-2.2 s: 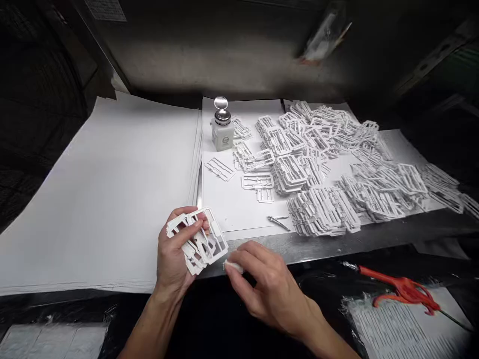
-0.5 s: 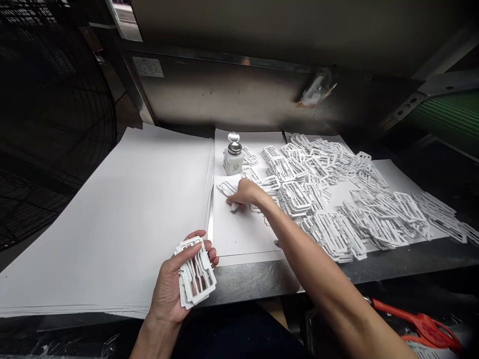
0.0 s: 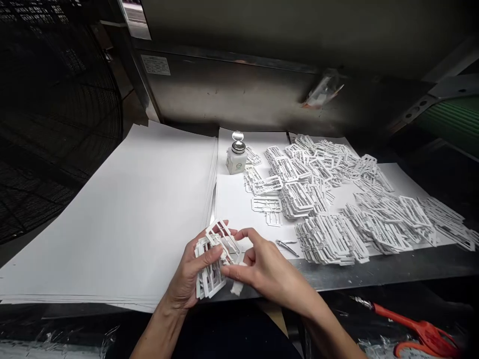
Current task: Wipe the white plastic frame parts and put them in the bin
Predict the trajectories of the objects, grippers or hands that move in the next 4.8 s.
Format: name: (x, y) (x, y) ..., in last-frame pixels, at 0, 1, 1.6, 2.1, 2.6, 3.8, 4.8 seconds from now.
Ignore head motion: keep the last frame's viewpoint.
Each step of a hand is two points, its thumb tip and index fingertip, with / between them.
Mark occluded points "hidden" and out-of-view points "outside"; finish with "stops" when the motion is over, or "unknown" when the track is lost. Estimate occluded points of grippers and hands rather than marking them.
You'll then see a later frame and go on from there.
stack of white plastic frames: (210, 269) (215, 292) (218, 295) (215, 288) (190, 283) (211, 279) (210, 268)
single white plastic frame: (225, 242) (236, 273) (241, 276) (237, 267) (207, 259) (229, 257) (227, 247)
small white wiping cloth: (237, 286) (252, 256) (255, 244) (264, 230) (239, 145) (250, 249) (249, 265)
left hand: (222, 244)/(221, 220) (229, 259)/(237, 249) (233, 262)/(241, 248) (229, 254)/(240, 250) (200, 247)/(213, 239) (224, 245)/(226, 242) (220, 240)/(221, 233)
right hand: (226, 274)/(235, 245) (253, 258)/(247, 256) (258, 248)/(254, 246) (266, 229)/(264, 227) (244, 145)/(241, 148) (246, 249)/(245, 251) (247, 264)/(244, 267)

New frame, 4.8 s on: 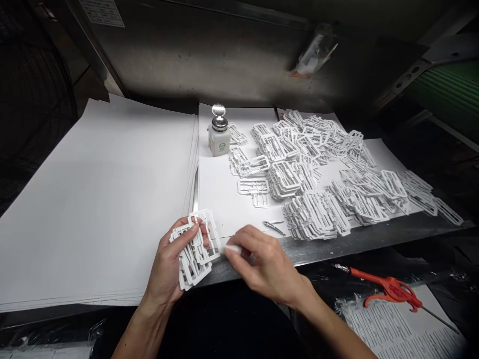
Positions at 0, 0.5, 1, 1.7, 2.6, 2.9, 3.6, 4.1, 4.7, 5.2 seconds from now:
stack of white plastic frames: (189, 257) (189, 259) (190, 259) (195, 258) (196, 264) (198, 265) (200, 260) (205, 256) (207, 266) (203, 264)
single white plastic frame: (205, 235) (204, 237) (206, 236) (210, 234) (202, 233) (209, 240) (216, 246) (230, 238) (214, 257) (209, 255)
small white wiping cloth: (232, 250) (232, 250) (234, 255) (234, 252) (206, 233) (215, 241) (246, 249) (255, 263) (236, 224) (239, 218)
left hand: (200, 228)/(202, 220) (199, 228)/(201, 220) (199, 228)/(201, 222) (199, 225)/(206, 222) (195, 223)/(208, 219) (201, 224)/(209, 222) (202, 224)/(205, 220) (214, 223)/(211, 214) (203, 229)/(220, 225) (198, 228)/(222, 231)
right hand: (230, 250)/(227, 252) (233, 255)/(231, 256) (234, 255)/(230, 257) (232, 251)/(230, 252) (208, 239)/(202, 234) (213, 243)/(209, 240) (246, 250)/(244, 252) (242, 259)/(249, 274) (233, 227)/(230, 219) (240, 218)/(237, 218)

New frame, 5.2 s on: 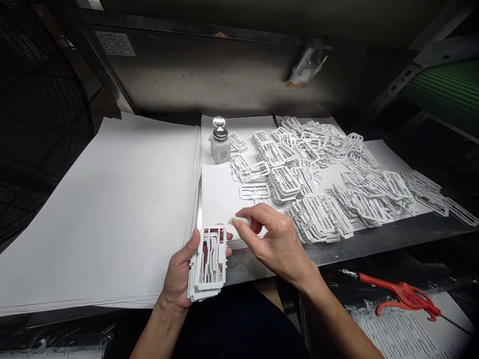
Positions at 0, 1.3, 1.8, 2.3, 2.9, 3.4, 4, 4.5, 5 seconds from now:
stack of white plastic frames: (207, 266) (205, 277) (205, 278) (206, 277) (204, 264) (202, 262) (204, 257) stops
single white plastic frame: (213, 257) (218, 272) (217, 273) (216, 274) (213, 256) (212, 254) (212, 249) stops
small white wiping cloth: (239, 221) hidden hidden hidden (244, 222) (243, 229) (236, 272) (215, 274) (238, 276)
left hand: (201, 232)/(224, 235) (225, 241)/(235, 252) (223, 242)/(233, 253) (220, 243)/(234, 252) (209, 231)/(231, 237) (208, 230)/(227, 234) (205, 224)/(223, 228) stops
right hand: (240, 221)/(238, 221) (238, 244)/(246, 244) (236, 244)/(246, 245) (245, 237)/(251, 243) (245, 224)/(241, 219) (244, 230)/(239, 229) (236, 275)/(229, 274) (218, 278)/(211, 277) (235, 261)/(238, 274)

